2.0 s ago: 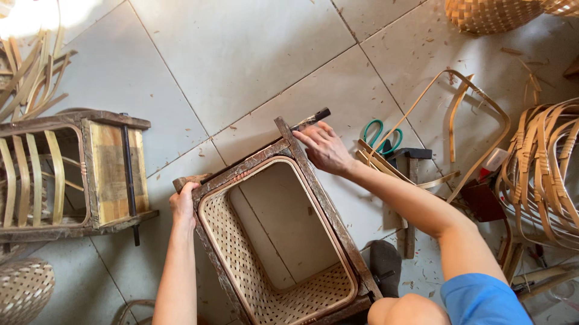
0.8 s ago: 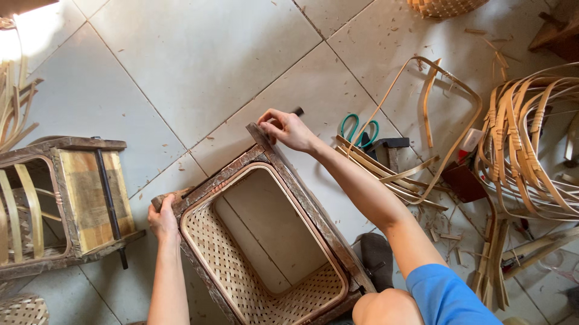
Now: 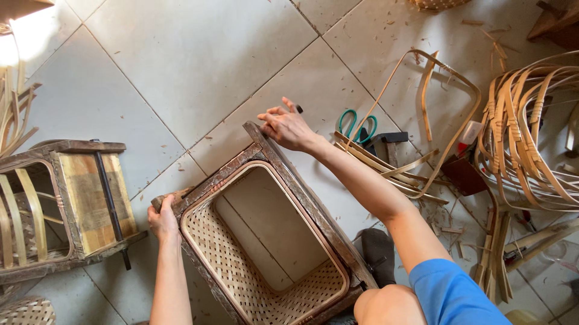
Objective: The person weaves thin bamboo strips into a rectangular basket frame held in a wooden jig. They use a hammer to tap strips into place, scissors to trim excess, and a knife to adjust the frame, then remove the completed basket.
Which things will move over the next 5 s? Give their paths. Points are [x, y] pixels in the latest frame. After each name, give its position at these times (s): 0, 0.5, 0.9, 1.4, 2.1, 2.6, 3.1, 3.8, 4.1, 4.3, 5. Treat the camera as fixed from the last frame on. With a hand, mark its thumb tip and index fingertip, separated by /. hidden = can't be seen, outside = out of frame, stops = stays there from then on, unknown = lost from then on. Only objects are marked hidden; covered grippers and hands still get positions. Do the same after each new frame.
wooden jig holding a woven basket: [264, 238] [265, 239] [267, 236] [276, 229] [278, 226] [275, 222] [265, 219] [260, 223] [265, 218] [268, 214] [275, 207]
metal socket wrench: [293, 112] [290, 108] [274, 124] [215, 147] [212, 135] [249, 126] [340, 183] stops
knife with dark blade and wooden handle: hidden hidden hidden hidden hidden hidden [388, 189] [392, 198] [385, 184] [413, 221] [247, 127]
left hand: [171, 195]/[164, 201] [171, 194]/[165, 200] [172, 189]/[168, 191] [180, 181]/[171, 176] [177, 176]/[175, 173] [181, 205]/[173, 193] [257, 292]/[230, 280] [219, 244]/[192, 231] [207, 218]/[184, 206] [209, 214]/[188, 201] [215, 207]/[192, 192]
right hand: [262, 124]/[260, 113] [260, 119]/[257, 107] [277, 118]/[266, 117] [221, 143]/[192, 146] [228, 127]/[191, 125] [274, 133]/[256, 102] [367, 221]/[350, 204] [386, 199]/[389, 178] [381, 196]/[388, 169] [410, 222]/[404, 208] [243, 145]/[228, 137]

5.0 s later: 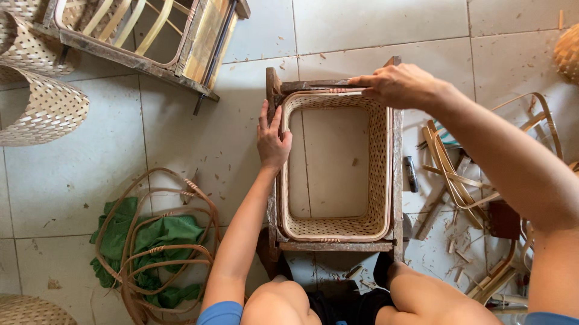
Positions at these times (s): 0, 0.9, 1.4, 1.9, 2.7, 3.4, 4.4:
knife with dark blade and wooden handle: [380, 82] [401, 79] [445, 64] [428, 147] [440, 196] [428, 240] [399, 244]
left hand: [285, 132]/[279, 107] [286, 133]/[280, 108] [284, 134]/[278, 109] [286, 132]/[279, 107] [317, 173]/[319, 148] [341, 248]/[339, 234] [294, 242]/[297, 234]
right hand: [362, 95]/[350, 81] [394, 89]/[382, 79] [418, 78]/[401, 75] [423, 148]/[420, 130] [437, 200]/[436, 180] [424, 250]/[419, 224] [397, 266]/[372, 242]

